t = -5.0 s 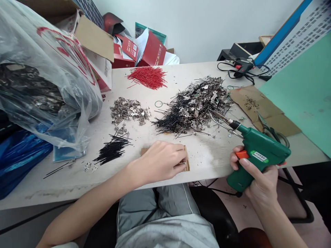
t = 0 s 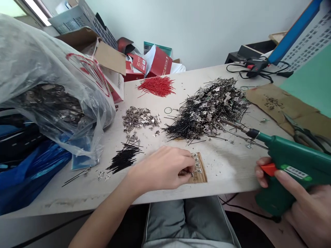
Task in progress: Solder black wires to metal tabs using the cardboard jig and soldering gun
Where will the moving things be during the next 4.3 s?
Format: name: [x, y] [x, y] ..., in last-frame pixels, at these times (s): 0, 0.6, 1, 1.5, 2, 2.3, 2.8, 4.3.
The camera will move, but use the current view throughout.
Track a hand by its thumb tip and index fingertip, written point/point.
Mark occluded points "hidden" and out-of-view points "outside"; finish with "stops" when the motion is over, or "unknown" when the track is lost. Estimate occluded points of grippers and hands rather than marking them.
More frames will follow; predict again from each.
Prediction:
small silver metal tab: [192, 174] [198, 175] [202, 175] [204, 177] [201, 175] [200, 173] [197, 171] [197, 171]
left hand: [189, 174]/[185, 177] [193, 178]/[193, 181] [201, 178]/[198, 180] [202, 178]/[200, 179] [202, 177]/[199, 179] [202, 176]/[199, 178] [193, 182]/[186, 164] [159, 164]/[162, 168]

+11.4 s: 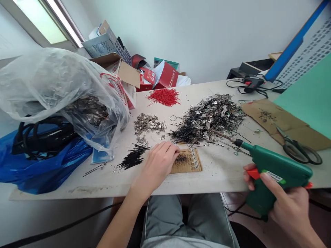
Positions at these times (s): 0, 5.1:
small bunch of black wires: [181, 153] [189, 167]
left hand: [177, 153]/[178, 155] [185, 169]/[187, 170]

